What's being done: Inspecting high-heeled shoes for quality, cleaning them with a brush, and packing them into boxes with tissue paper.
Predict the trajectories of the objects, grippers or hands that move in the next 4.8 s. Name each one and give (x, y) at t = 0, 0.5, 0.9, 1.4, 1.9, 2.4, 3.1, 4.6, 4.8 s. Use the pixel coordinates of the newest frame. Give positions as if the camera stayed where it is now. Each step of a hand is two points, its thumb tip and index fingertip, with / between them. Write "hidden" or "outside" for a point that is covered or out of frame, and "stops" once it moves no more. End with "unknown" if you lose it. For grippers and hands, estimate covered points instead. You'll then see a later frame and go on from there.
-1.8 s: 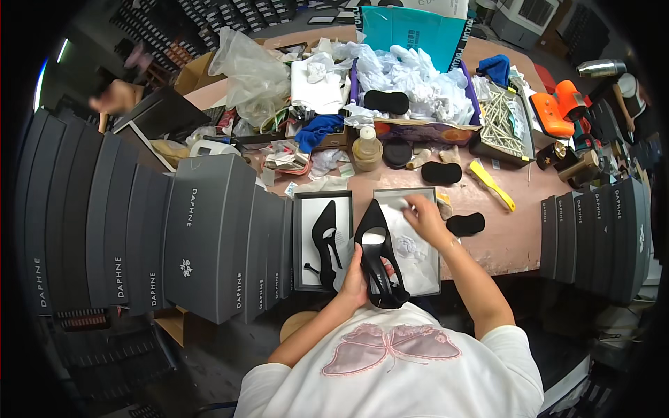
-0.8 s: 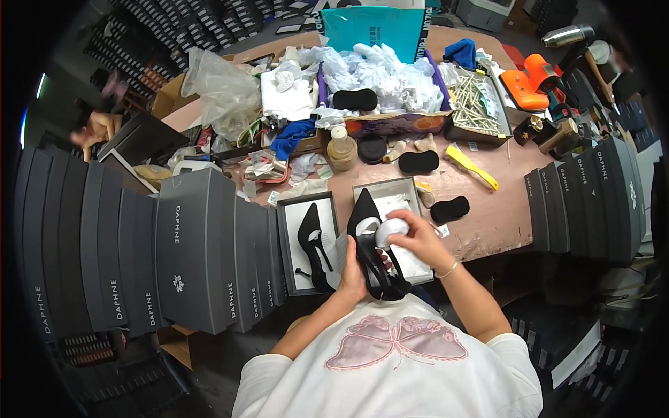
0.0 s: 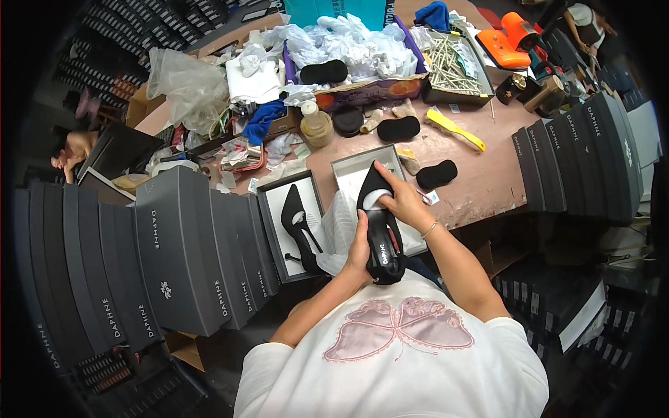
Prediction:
black high-heeled shoe: (380, 225) (358, 212) (386, 205) (367, 198) (367, 198) (367, 198) (367, 198) (367, 198) (363, 206)
black high-heeled shoe: (300, 229) (300, 229) (299, 229) (286, 215) (299, 221) (358, 201) (393, 215) hidden hidden
yellow-handled brush: (455, 129) (455, 129) (455, 129) (455, 129) (455, 129) (455, 129) (444, 128) (348, 229) (345, 211)
white tissue paper wad: (375, 200) (351, 190) (379, 189) (365, 196) (365, 196) (365, 196) (365, 196) (365, 196) (361, 200)
striped translucent wrapping sheet: (339, 232) (324, 238) (330, 223) stops
left hand: (358, 210)/(391, 229) (343, 204)/(367, 208) (305, 235)/(281, 222) (282, 216)/(301, 217) (294, 202)/(274, 184) (339, 177)/(305, 153) (363, 187)/(397, 178) (313, 161)/(302, 145) (329, 150)/(327, 143)
right hand: (380, 202)/(380, 163) (378, 252)/(375, 217) (404, 232)/(397, 218) (337, 265)/(321, 221) (329, 292)/(325, 269) (370, 278)/(366, 261) (453, 143)/(447, 125) (360, 258)/(356, 224) (347, 231)/(360, 205)

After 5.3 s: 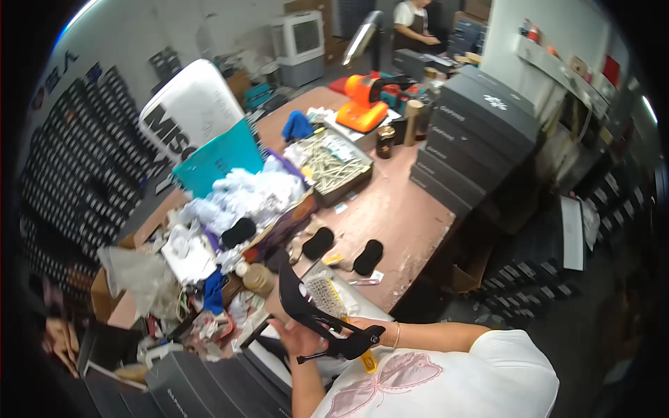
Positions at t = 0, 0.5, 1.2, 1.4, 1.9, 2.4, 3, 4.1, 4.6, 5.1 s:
black high-heeled shoe: (319, 317) (316, 330) (335, 327) (340, 333) (341, 341) (313, 333) (265, 331) (325, 330) (323, 347) (323, 306)
yellow-handled brush: (340, 316) (355, 320) (359, 345) (358, 261) (332, 310) (313, 257) (357, 315) (361, 282) (353, 295) (344, 307)
white tissue paper wad: hidden hidden hidden hidden hidden hidden hidden (324, 338) (317, 312) (312, 293)
left hand: (262, 323)/(297, 295) (307, 318)/(317, 308) (365, 357)/(359, 342) (365, 348)/(360, 338) (362, 345)/(358, 343) (308, 330)/(326, 324) (230, 326)/(249, 318) (317, 329)/(328, 309) (305, 330)/(314, 320) (341, 322)/(355, 317)
right hand: (339, 328)/(321, 328) (358, 349)/(345, 322) (387, 323)/(363, 324) (387, 269)/(364, 263) (359, 323)/(337, 309) (333, 274)/(319, 256) (380, 319)/(360, 314) (350, 304)/(346, 306) (382, 304)/(359, 291) (373, 304)/(352, 296)

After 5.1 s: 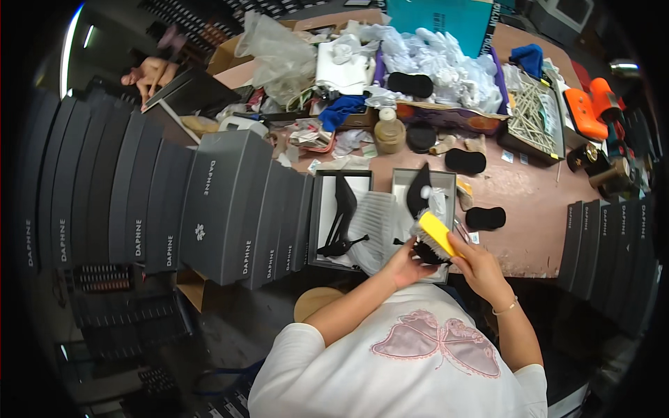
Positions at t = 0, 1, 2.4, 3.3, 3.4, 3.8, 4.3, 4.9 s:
black high-heeled shoe: (422, 212) hidden (427, 217) (427, 217) (427, 217) (427, 217) (423, 225) (406, 237)
black high-heeled shoe: (342, 216) (371, 212) (306, 242) (360, 215) (372, 220) (479, 178) (549, 226) (558, 223)
yellow-handled brush: (441, 238) (404, 245) (430, 254) (514, 199) (525, 195) (525, 195) (525, 195) (518, 190)
white tissue paper wad: (425, 192) hidden (427, 207) (427, 207) (427, 207) (425, 208) (423, 209) hidden
left hand: (416, 237)/(428, 246) (347, 260)/(319, 242) (302, 220)/(318, 217) (379, 198)/(402, 207) (391, 204)/(413, 216) (401, 237)/(415, 242) (417, 228)/(402, 212) (409, 234)/(423, 227)
right hand: (456, 261)/(453, 235) (402, 204)/(404, 201) (455, 271)/(437, 248) (490, 227)/(500, 195) (446, 256)/(448, 214) (451, 240)/(467, 228) (518, 257)/(529, 256) (506, 195)/(521, 183)

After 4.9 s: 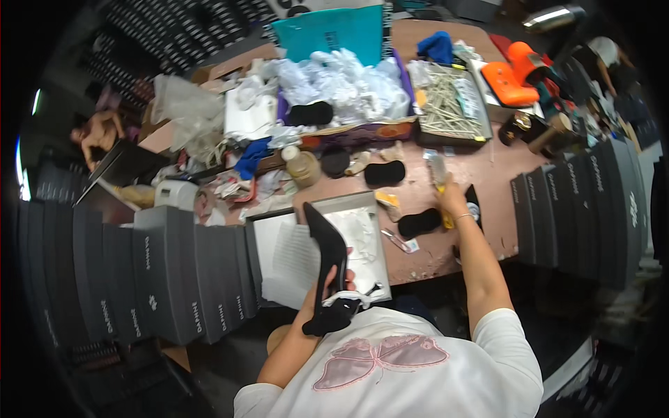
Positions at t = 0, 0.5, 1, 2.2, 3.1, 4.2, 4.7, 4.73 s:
black high-heeled shoe: (331, 268) (338, 259) (337, 258) (351, 269) (364, 230) (368, 264) (357, 263) (355, 263)
yellow-handled brush: (441, 186) (439, 178) (446, 171) (405, 197) (438, 185) stops
black oval sponge: (419, 223) (419, 223) (419, 223) (419, 223) (419, 223) (415, 220) (396, 184) (384, 180)
white tissue paper wad: hidden hidden (327, 235) (366, 257) hidden hidden hidden hidden
left hand: (330, 266)/(347, 253) (336, 250)/(362, 247) (340, 257)/(353, 267) (301, 288)/(323, 275) (369, 281)/(349, 248) (383, 299)/(384, 291) (359, 266)/(378, 275) (358, 266)/(376, 275)
right hand: (436, 192)/(449, 175) (436, 187)/(447, 180) (454, 189)/(450, 174) (387, 208)/(374, 214) (391, 278)/(369, 289) (420, 218)/(411, 207) (391, 178)/(392, 167) (382, 175)/(382, 163)

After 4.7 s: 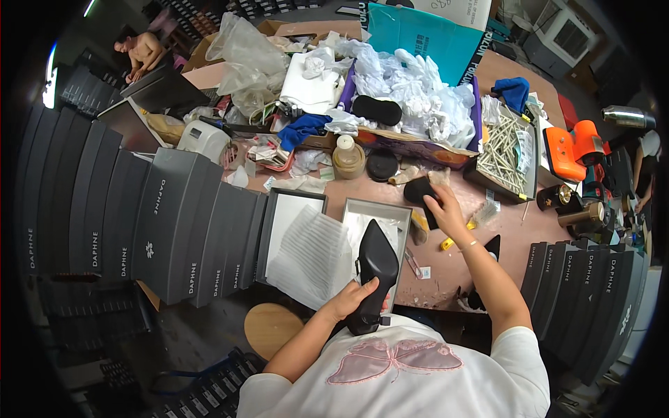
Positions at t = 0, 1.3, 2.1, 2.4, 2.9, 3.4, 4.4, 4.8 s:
black high-heeled shoe: (373, 275) (308, 248) (292, 246) stops
black high-heeled shoe: (486, 263) (486, 263) (458, 265) (426, 294) (390, 309) (351, 288) (352, 307) (343, 296)
black oval sponge: (429, 204) (510, 286) (491, 302) (439, 299) (450, 264) (406, 201) (373, 253) (330, 307)
left hand: (375, 280)/(387, 293) (317, 263)/(314, 256) (463, 265)/(464, 271) (430, 300)/(432, 310) (398, 319)/(406, 328) (347, 255)/(378, 257) (348, 262)/(376, 271) (341, 252)/(372, 267)
right hand: (427, 198)/(431, 185) (519, 279)/(523, 273) (499, 304)/(503, 294) (435, 313)/(435, 302) (457, 267)/(453, 252) (410, 199)/(409, 182) (377, 271)/(373, 258) (347, 316)/(335, 307)

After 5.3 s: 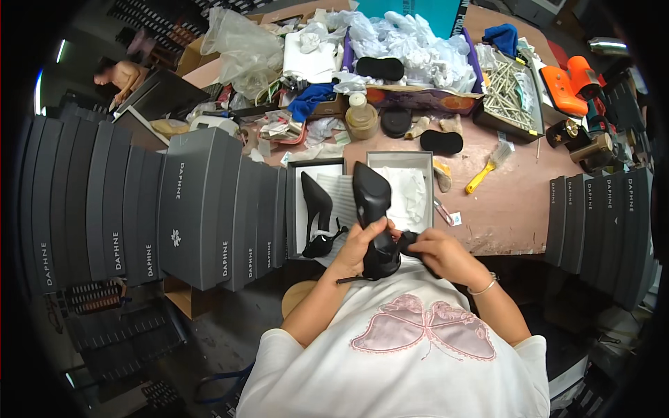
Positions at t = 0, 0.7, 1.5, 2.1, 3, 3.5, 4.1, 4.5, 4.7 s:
black high-heeled shoe: (374, 222) (386, 194) (371, 225) (361, 230) (521, 220) (510, 249) (484, 287) (432, 275) (428, 253)
black oval sponge: (411, 243) (495, 175) stops
white fabric shoe bag: (405, 198) (405, 198) (405, 198) (405, 198) (425, 233) (424, 197) (405, 191) (405, 196) (401, 203)
left hand: (381, 220)/(391, 224) (369, 182)/(392, 168) (360, 225)/(374, 201) (366, 232)/(372, 226) (415, 264)/(416, 263) (415, 208)/(415, 180) (432, 203)/(435, 196) (399, 219)/(401, 211) (369, 232)/(374, 219)
right hand: (425, 256)/(413, 246) (479, 204)/(483, 191) (440, 284)/(440, 255) (385, 284)/(392, 241) (547, 252)/(513, 226) (526, 269)/(496, 245) (488, 328)/(477, 279) (464, 301)/(420, 268) (454, 261)/(421, 244)

